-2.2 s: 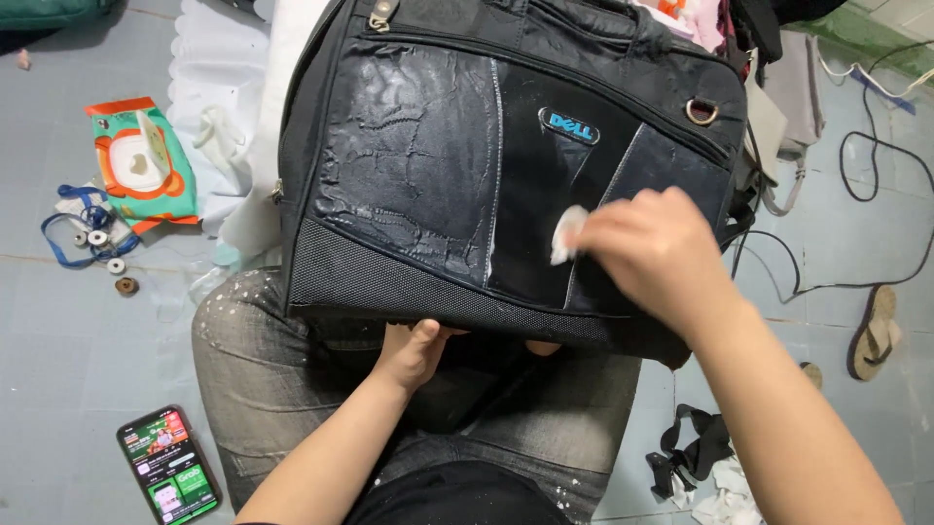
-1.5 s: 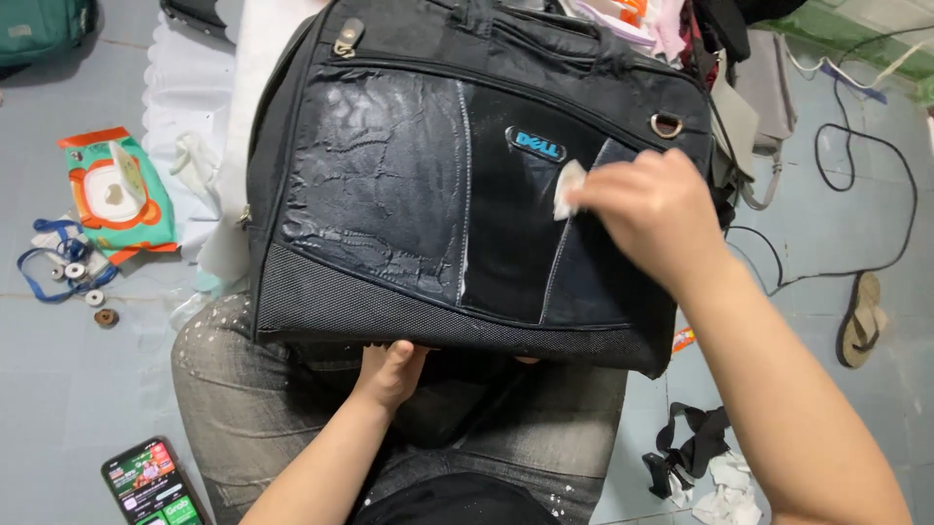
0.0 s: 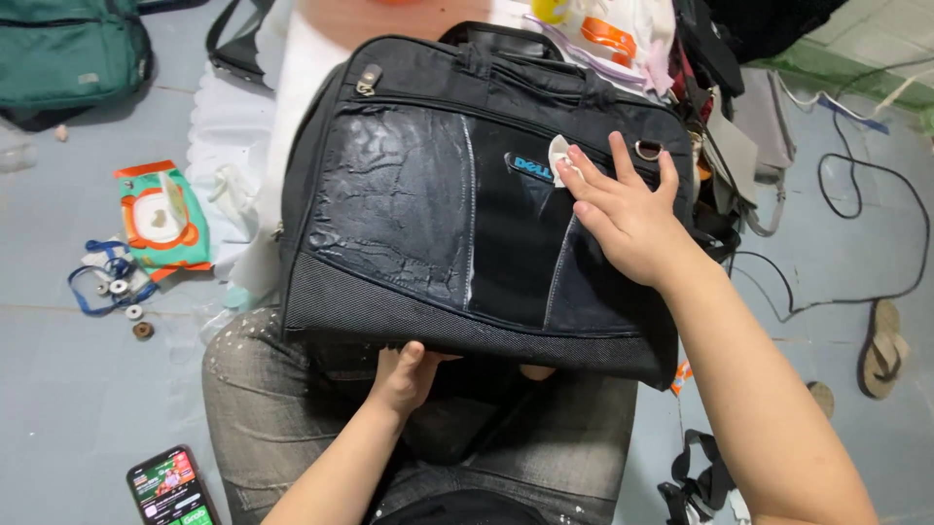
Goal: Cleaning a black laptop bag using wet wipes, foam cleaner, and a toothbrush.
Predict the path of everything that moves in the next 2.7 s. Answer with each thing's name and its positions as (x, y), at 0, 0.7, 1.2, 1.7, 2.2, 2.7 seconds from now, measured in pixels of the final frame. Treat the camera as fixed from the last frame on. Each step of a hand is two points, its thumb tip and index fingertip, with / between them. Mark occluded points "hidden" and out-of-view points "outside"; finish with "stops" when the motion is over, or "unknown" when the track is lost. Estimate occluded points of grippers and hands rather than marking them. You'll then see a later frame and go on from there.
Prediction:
black Dell laptop bag: (489, 207) (508, 208) (502, 211) (491, 201) (501, 201) (506, 204)
white wet wipe: (560, 159) (383, 116) (313, 214) (429, 290) (450, 281) (461, 186)
left hand: (411, 341)/(440, 317) (430, 343)/(440, 311) (420, 341)/(436, 305) (408, 336)/(429, 305) (419, 344)/(432, 307) (423, 339)/(435, 306)
right hand: (579, 206)/(559, 167) (408, 157)/(381, 120) (357, 262)/(313, 219) (471, 335)/(428, 290) (495, 311)/(454, 273) (495, 222)/(463, 179)

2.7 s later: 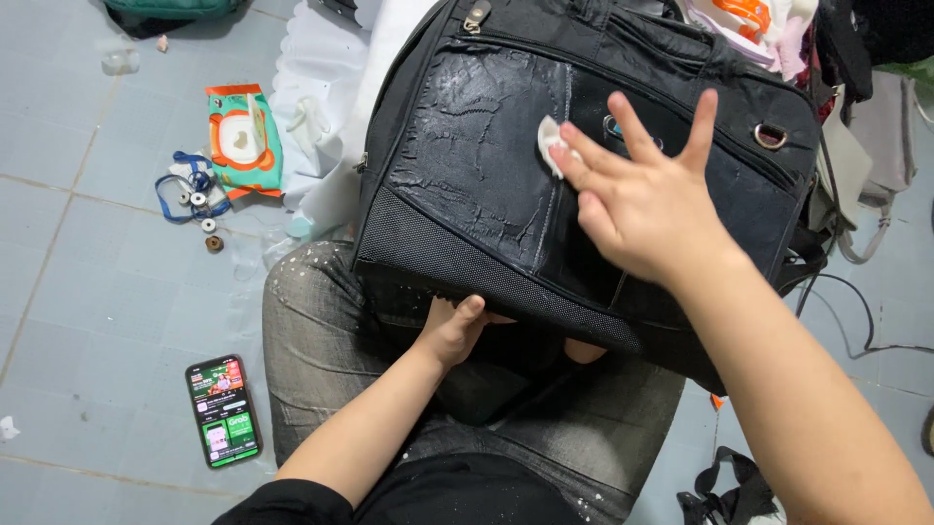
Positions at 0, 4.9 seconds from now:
black Dell laptop bag: (587, 175) (562, 166)
left hand: (478, 300)/(491, 270) (325, 263)/(316, 250)
right hand: (583, 190)/(556, 139) outside

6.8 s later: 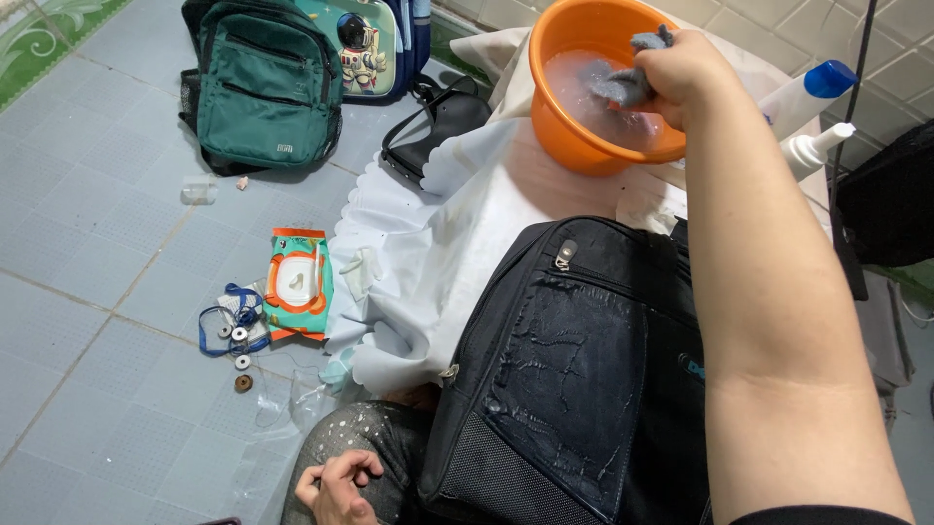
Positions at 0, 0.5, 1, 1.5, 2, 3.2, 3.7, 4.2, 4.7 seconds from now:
gray cleaning cloth: (628, 80) (628, 74) (627, 50) (630, 43) (631, 40) (665, 49) (656, 52) hidden hidden
left hand: (357, 500)/(368, 456) (363, 483)/(364, 451) (377, 472)/(360, 454) (379, 474)/(364, 456) (369, 476)/(361, 459) (369, 472)/(360, 463) (370, 474)/(361, 467) (368, 478)/(363, 465) (362, 491)/(356, 465)
right hand: (643, 60)/(638, 50) (621, 10)/(608, 43) (604, 48)/(608, 74) (623, 58)/(629, 82) (609, 31)/(615, 63) (656, 87)/(651, 61) (641, 33)/(666, 47) outside/(648, 11) outside/(677, 28)

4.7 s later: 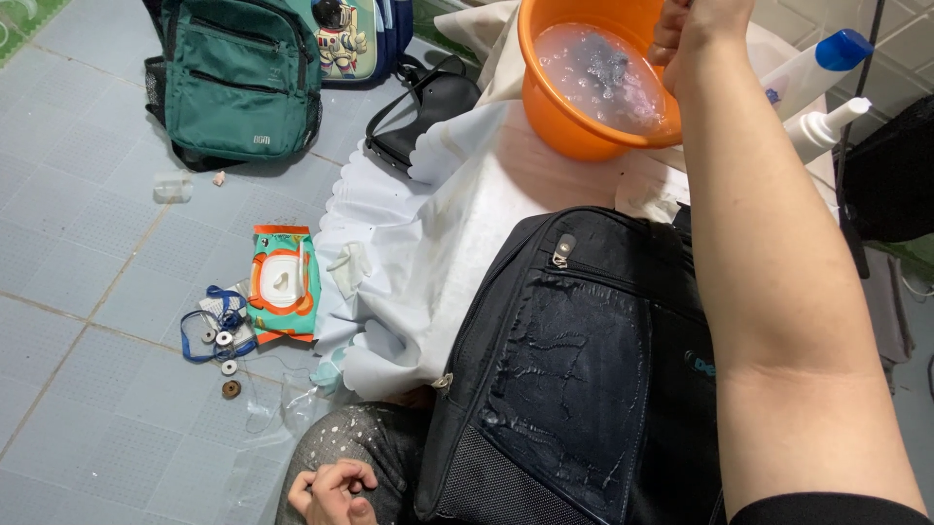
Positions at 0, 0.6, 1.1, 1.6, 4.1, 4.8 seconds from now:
gray cleaning cloth: hidden hidden (654, 19) (620, 44) hidden hidden
right hand: outside outside/(671, 9) (620, 52)/(662, 44) (628, 77)/(627, 57) unknown

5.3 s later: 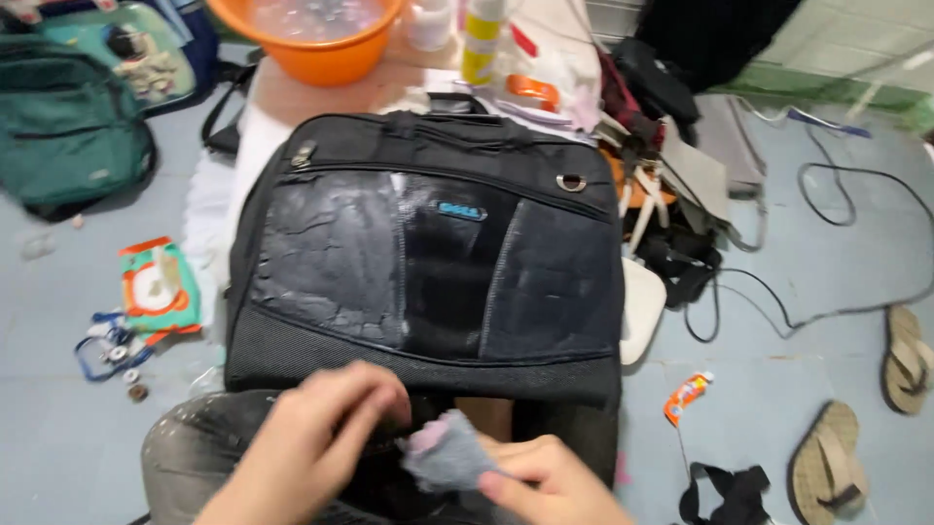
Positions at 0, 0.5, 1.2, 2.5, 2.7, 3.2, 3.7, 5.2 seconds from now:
black Dell laptop bag: (430, 260) (436, 258) (447, 253) (464, 254) (471, 259) (465, 256) (456, 258) (465, 263)
gray cleaning cloth: (448, 454) (585, 218) (346, 242) (312, 218) (313, 286) (550, 340) (347, 223) (343, 253)
left hand: (380, 406)/(393, 402) (289, 171)/(274, 129) (239, 149)/(260, 112) (190, 177)/(281, 127) (251, 174)/(302, 144) (270, 173)/(302, 144) (250, 171)/(297, 141) (251, 173)/(291, 140)
right hand: (489, 487)/(464, 488) (570, 253)/(582, 225) (351, 280)/(346, 251) (284, 267)/(278, 231) (313, 341)/(290, 302) (521, 433)/(525, 345) (336, 306)/(320, 229) (343, 338)/(318, 263)

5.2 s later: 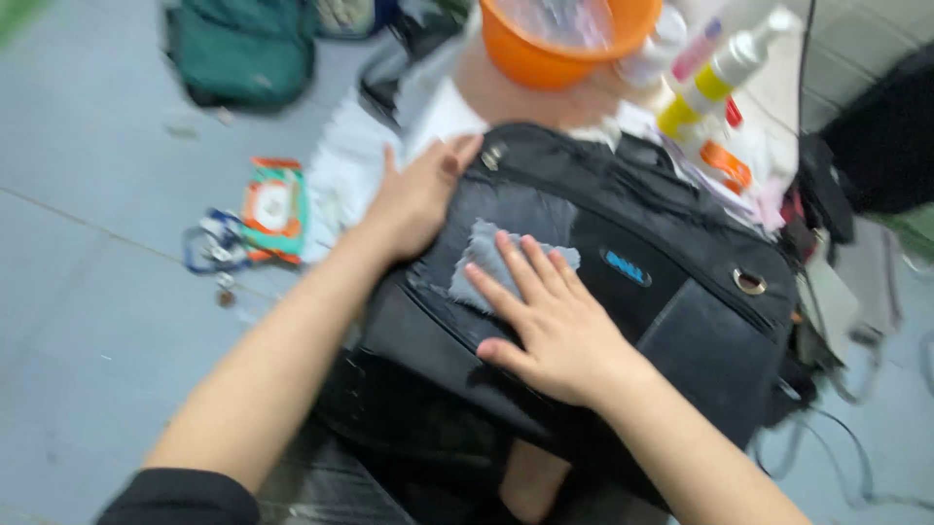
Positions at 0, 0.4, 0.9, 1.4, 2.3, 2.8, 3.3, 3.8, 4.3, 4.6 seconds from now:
black Dell laptop bag: (584, 306) (584, 311) (579, 306) (578, 306) (577, 289) (580, 296) (573, 294) (584, 295) (589, 283) (588, 284)
gray cleaning cloth: (504, 265) (473, 227) (566, 389) (640, 268) (621, 411) (504, 232) (654, 240) (640, 401) (575, 208) (558, 356)
left hand: (461, 165)/(481, 138) (428, 138)/(474, 132) (465, 172)/(472, 143) (460, 171)/(469, 140) (478, 166)/(476, 133) (473, 167)/(479, 134) (472, 165)/(472, 138) (480, 169)/(483, 140) (469, 162)/(475, 136) (479, 164)/(481, 136)
right hand: (478, 348)/(474, 266) (430, 293)/(446, 216) (543, 484)/(541, 381) (613, 337)/(617, 259) (618, 495)/(591, 410) (475, 304)/(476, 232) (645, 281)/(649, 225) (601, 489)/(621, 391) (520, 258)/(568, 192) (527, 428)/(550, 339)

